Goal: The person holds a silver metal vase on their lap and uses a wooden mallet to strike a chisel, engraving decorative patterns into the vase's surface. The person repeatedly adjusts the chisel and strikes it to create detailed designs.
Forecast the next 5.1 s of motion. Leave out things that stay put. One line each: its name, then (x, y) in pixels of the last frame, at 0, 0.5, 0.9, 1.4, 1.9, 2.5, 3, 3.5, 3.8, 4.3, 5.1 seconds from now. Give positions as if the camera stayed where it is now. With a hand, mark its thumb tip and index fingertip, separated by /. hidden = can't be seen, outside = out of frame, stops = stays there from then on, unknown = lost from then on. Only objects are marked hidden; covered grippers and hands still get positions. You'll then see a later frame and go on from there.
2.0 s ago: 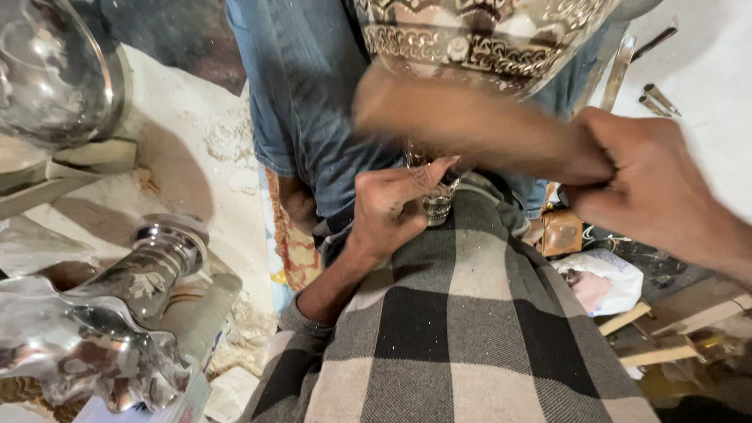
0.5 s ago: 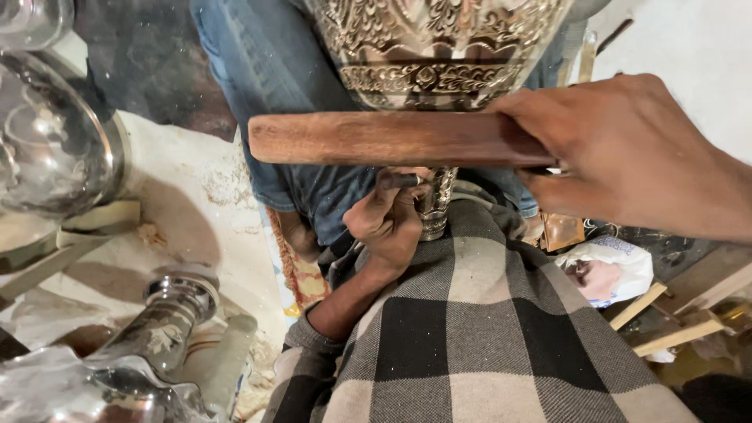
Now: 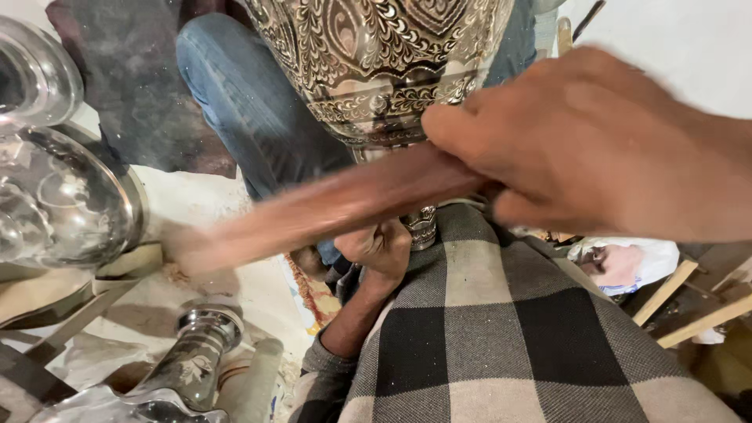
wooden mallet stick: (335, 206) (355, 199) (293, 188) (298, 181) (377, 167) (344, 170) (360, 173) (385, 172) (355, 123) (380, 168) (388, 160)
left hand: (382, 206)/(390, 194) (384, 202)/(378, 183) (385, 200)/(381, 176) (388, 198)/(386, 178) (392, 194)/(395, 187) (395, 202)/(400, 202) (391, 216)/(398, 195) (391, 212)/(398, 194) (389, 205)/(393, 180) (391, 205)/(396, 185) (398, 227)/(395, 190)
right hand: (494, 185)/(474, 147) (490, 181)/(475, 143) (483, 165)/(468, 144) (481, 173)/(469, 143) (497, 156)/(475, 108) (513, 179)/(500, 163) (522, 172)/(504, 153) (529, 171)/(517, 151) (496, 190)/(478, 159) (535, 164)/(508, 128) (544, 164)/(520, 131)

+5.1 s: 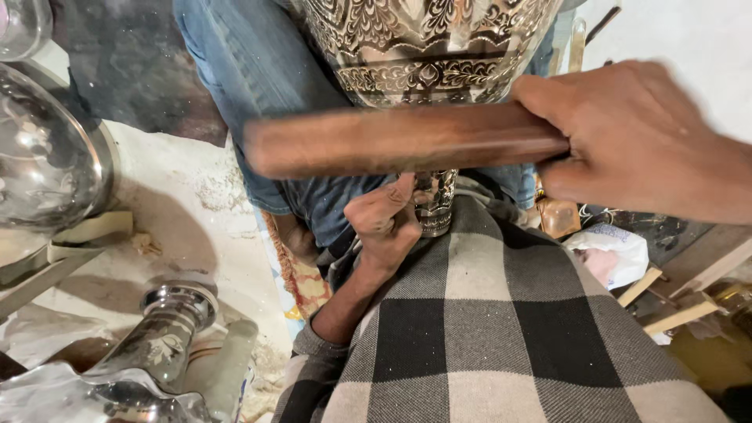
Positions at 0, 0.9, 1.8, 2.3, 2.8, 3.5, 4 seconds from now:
wooden mallet stick: (405, 140) (419, 145) (427, 151) (438, 99) (445, 145) (449, 135) (565, 66)
small metal chisel: hidden hidden hidden (426, 181) hidden hidden (383, 149)
large engraved silver vase: (425, 49) (425, 49) (425, 49) (425, 49) (425, 49) (425, 49) (416, 70)
left hand: (407, 211)/(411, 172) (412, 206)/(421, 174) (402, 203)/(419, 167) (401, 208)/(421, 169) (400, 201)/(420, 173) (404, 200)/(428, 168) (396, 176)/(389, 151)
right hand: (569, 160)/(550, 122) (583, 158)/(573, 127) (565, 184)/(569, 142) (540, 181)/(534, 149) (573, 173)/(564, 143) (567, 178)/(567, 148) (524, 189)/(530, 178)

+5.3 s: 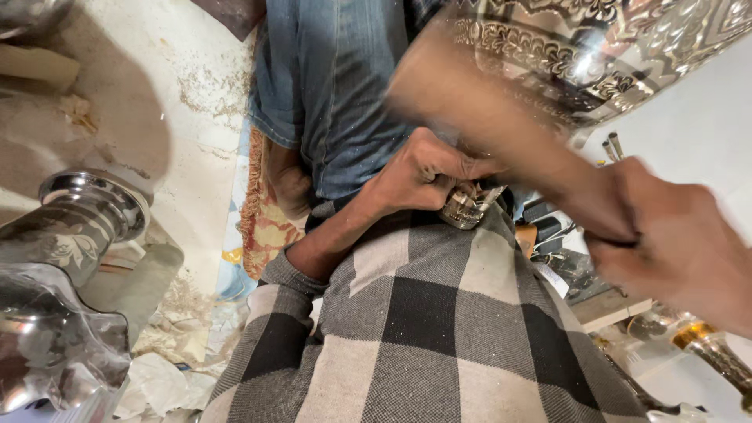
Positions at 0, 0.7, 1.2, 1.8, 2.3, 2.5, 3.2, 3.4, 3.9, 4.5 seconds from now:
wooden mallet stick: (511, 141) (533, 128) (517, 156) (521, 155) (517, 159) (512, 176) (695, 119) (626, 108) (576, 101) (695, 91)
small metal chisel: (484, 179) (499, 181) hidden hidden hidden hidden (507, 173) (508, 173) (497, 157) (492, 152)
large engraved silver vase: (576, 53) (576, 53) (576, 53) (576, 53) (576, 53) (576, 53) (576, 53) (576, 53) (578, 52) (559, 31)
left hand: (453, 178)/(496, 162) (451, 177)/(487, 172) (448, 180)/(487, 171) (448, 187)/(486, 174) (454, 183)/(481, 173) (462, 175)/(484, 168) (457, 183)/(507, 157) (471, 186)/(501, 159) (461, 163)/(503, 137) (456, 156)/(490, 139)
right hand: (609, 251)/(619, 199) (591, 229)/(616, 177) (610, 247)/(619, 194) (610, 252)/(620, 203) (610, 251)/(623, 194) (616, 261)/(623, 209) (588, 199)/(603, 190) (596, 210)/(630, 182) (596, 218)/(638, 203) (600, 201)/(619, 172)

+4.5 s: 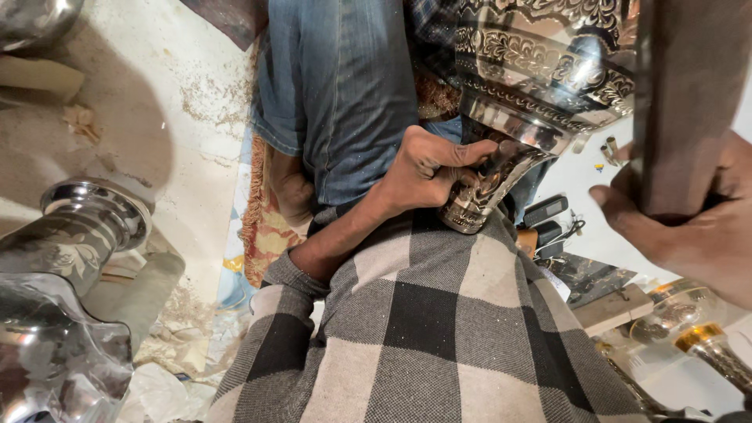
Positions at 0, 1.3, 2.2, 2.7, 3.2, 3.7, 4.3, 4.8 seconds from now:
wooden mallet stick: (693, 94) (532, 95) (527, 118) (550, 87) (550, 92) (543, 126) (532, 129) (546, 114)
right hand: (602, 203)/(621, 175) (612, 205)/(621, 148) (610, 214)/(628, 165) (614, 208)/(633, 158) (617, 209)/(632, 162) (646, 226)/(656, 183) (638, 221)/(644, 182) (624, 219)/(637, 173)

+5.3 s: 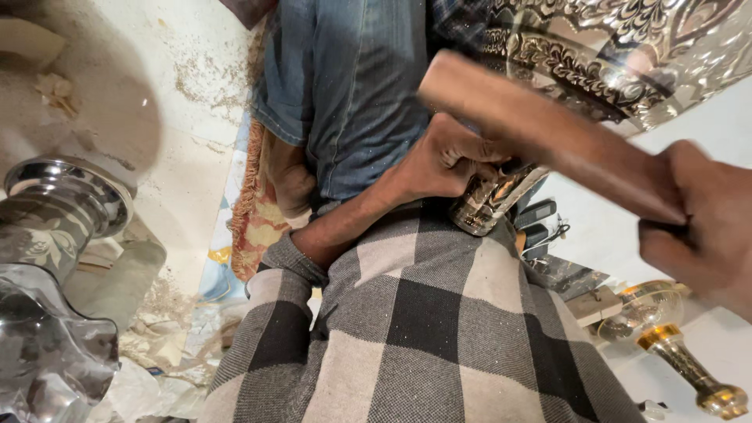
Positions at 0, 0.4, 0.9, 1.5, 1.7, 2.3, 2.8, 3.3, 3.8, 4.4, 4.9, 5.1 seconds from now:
wooden mallet stick: (552, 139) (585, 101) (555, 128) (596, 95) (546, 120) (642, 100) (597, 87) (630, 94) (550, 118) (543, 116) (569, 103) (545, 114)
small metal chisel: (508, 166) (521, 162) (512, 163) (515, 158) (509, 161) (513, 155) (505, 152) (509, 150) (505, 155) (506, 157) (514, 156) (505, 158)
left hand: (477, 164)/(520, 148) (473, 170)/(521, 152) (479, 163)/(520, 148) (475, 161)/(520, 146) (473, 158)/(520, 143) (477, 160)/(523, 142) (481, 149)/(523, 137) (482, 149)/(521, 136) (483, 147)/(526, 135) (482, 152)/(521, 137) (474, 164)/(527, 138) (488, 154)/(530, 138)
right hand: (640, 229)/(655, 197) (631, 218)/(650, 183) (632, 233)/(645, 200) (630, 216)/(651, 188) (643, 232)/(644, 185) (654, 221)/(656, 182) (643, 193)/(659, 145) (640, 204)/(657, 166) (636, 218)/(651, 184) (640, 220)/(650, 186) (642, 221)/(657, 177) (640, 212)/(651, 178)

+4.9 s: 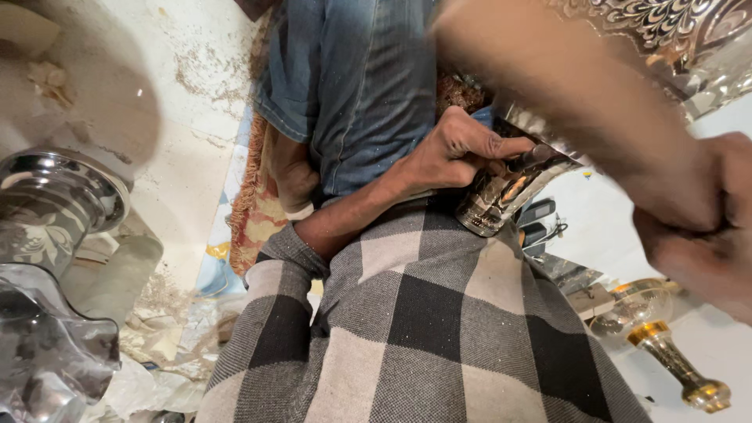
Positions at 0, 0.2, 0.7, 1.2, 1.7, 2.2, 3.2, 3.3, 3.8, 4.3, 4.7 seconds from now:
wooden mallet stick: (582, 106) (557, 117) (553, 127) (696, 118) (654, 113) (640, 107) (587, 125) (639, 116) (591, 127) (589, 124) (631, 126)
small metal chisel: (525, 159) (517, 161) (513, 161) (516, 117) (553, 156) (566, 159) (544, 163) (561, 160) stops
large engraved silver vase: (617, 38) (617, 38) (617, 38) (606, 67) (623, 66) (632, 51) stops
left hand: (484, 166)/(540, 141) (499, 156)/(545, 142) (482, 147)/(530, 140) (500, 144)/(523, 107) (497, 159)/(563, 138) (502, 163)/(572, 144) (496, 158)/(554, 146) (493, 163)/(557, 144) (493, 171)/(567, 146) (496, 165)/(568, 151) (513, 170)/(561, 153)
right hand: (650, 227)/(667, 184) (649, 218)/(662, 185) (647, 237)/(656, 207) (586, 197)/(612, 182) (589, 202)/(619, 188) (640, 218)/(673, 185) (650, 241)/(668, 209) (648, 225)/(675, 201) (645, 240)/(672, 209) (638, 235)/(666, 195) (644, 223)/(670, 197)

